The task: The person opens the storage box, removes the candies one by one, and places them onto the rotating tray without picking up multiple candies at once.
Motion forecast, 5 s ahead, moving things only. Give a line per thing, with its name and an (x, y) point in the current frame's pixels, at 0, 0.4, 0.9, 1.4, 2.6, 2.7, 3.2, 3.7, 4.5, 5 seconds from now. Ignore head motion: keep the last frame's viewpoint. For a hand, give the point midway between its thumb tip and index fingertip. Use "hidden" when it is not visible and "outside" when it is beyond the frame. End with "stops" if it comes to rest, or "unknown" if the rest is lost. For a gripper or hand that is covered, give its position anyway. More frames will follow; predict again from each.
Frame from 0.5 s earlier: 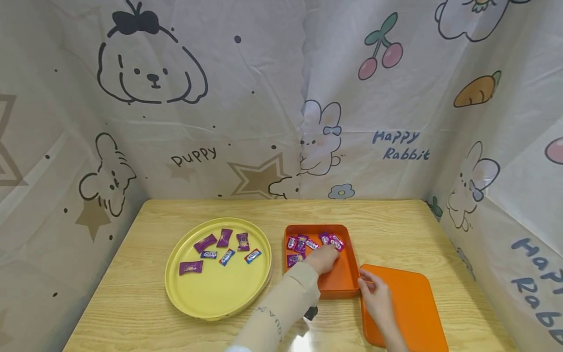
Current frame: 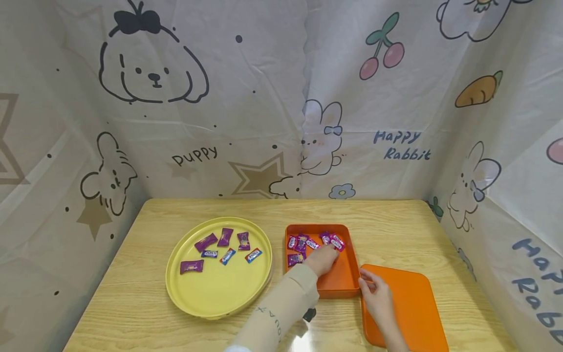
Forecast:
blue wrapped candy: hidden hidden (323, 244) (283, 241) (198, 280) stops
left hand: (328, 258) (325, 257) (316, 245) (282, 239) (198, 276) (196, 278) (196, 279) (198, 276) (272, 234) (304, 243)

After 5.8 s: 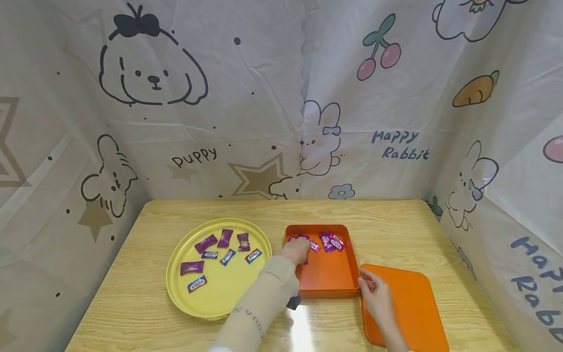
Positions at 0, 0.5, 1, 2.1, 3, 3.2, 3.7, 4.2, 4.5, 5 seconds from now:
purple wrapped candy: hidden hidden (308, 255) (248, 249) (238, 262) (238, 263) (232, 266) stops
left hand: (300, 255) (300, 254) (302, 249) (245, 247) (235, 260) (236, 260) (240, 255) (274, 234) (296, 234) (305, 244)

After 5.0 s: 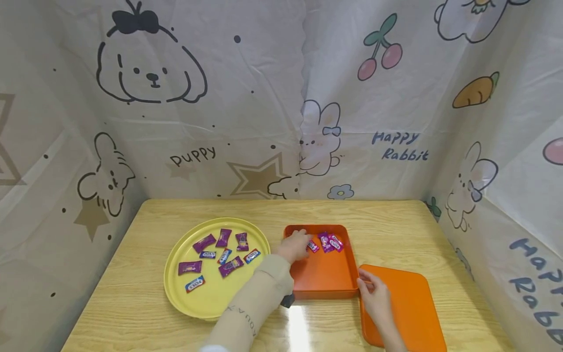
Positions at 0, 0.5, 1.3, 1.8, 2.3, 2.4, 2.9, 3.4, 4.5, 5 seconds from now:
purple wrapped candy: hidden hidden hidden (307, 243) (290, 244) (282, 245) (256, 258) (255, 269) (253, 273) (253, 273)
left hand: (304, 244) (300, 245) (298, 245) (300, 242) (287, 242) (281, 244) (256, 258) (251, 269) (259, 261) (292, 237)

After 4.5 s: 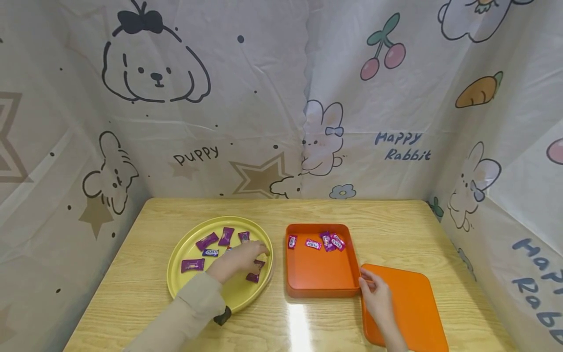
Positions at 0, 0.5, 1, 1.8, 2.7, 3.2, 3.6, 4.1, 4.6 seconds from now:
pink wrapped candy: (313, 244) (313, 244) (313, 244) hidden hidden (318, 248) (316, 242) (285, 242) (250, 257)
left hand: (261, 260) (294, 236) (316, 241) (311, 246) (309, 247) (313, 245) (312, 239) (282, 240) (249, 256)

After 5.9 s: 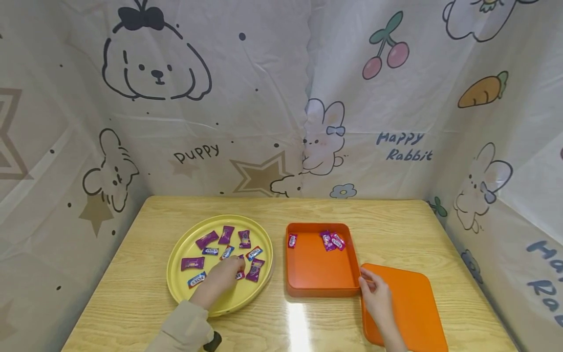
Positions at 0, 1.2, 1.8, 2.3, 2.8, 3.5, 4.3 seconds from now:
left hand: (235, 271) (301, 231) (300, 236) (298, 237) (298, 238) (300, 238) (281, 242)

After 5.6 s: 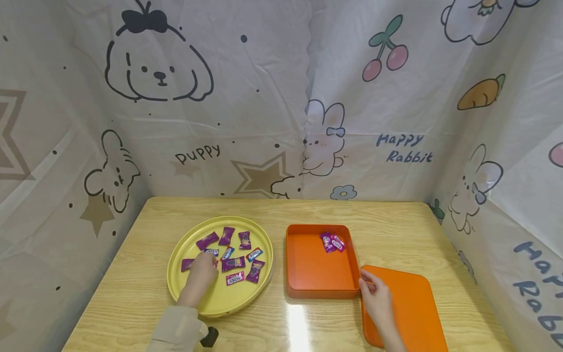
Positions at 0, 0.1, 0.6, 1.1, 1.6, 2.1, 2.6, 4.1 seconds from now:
left hand: (212, 265) (212, 265) (213, 265) (230, 242) (295, 229) (326, 241) (332, 253) (328, 255)

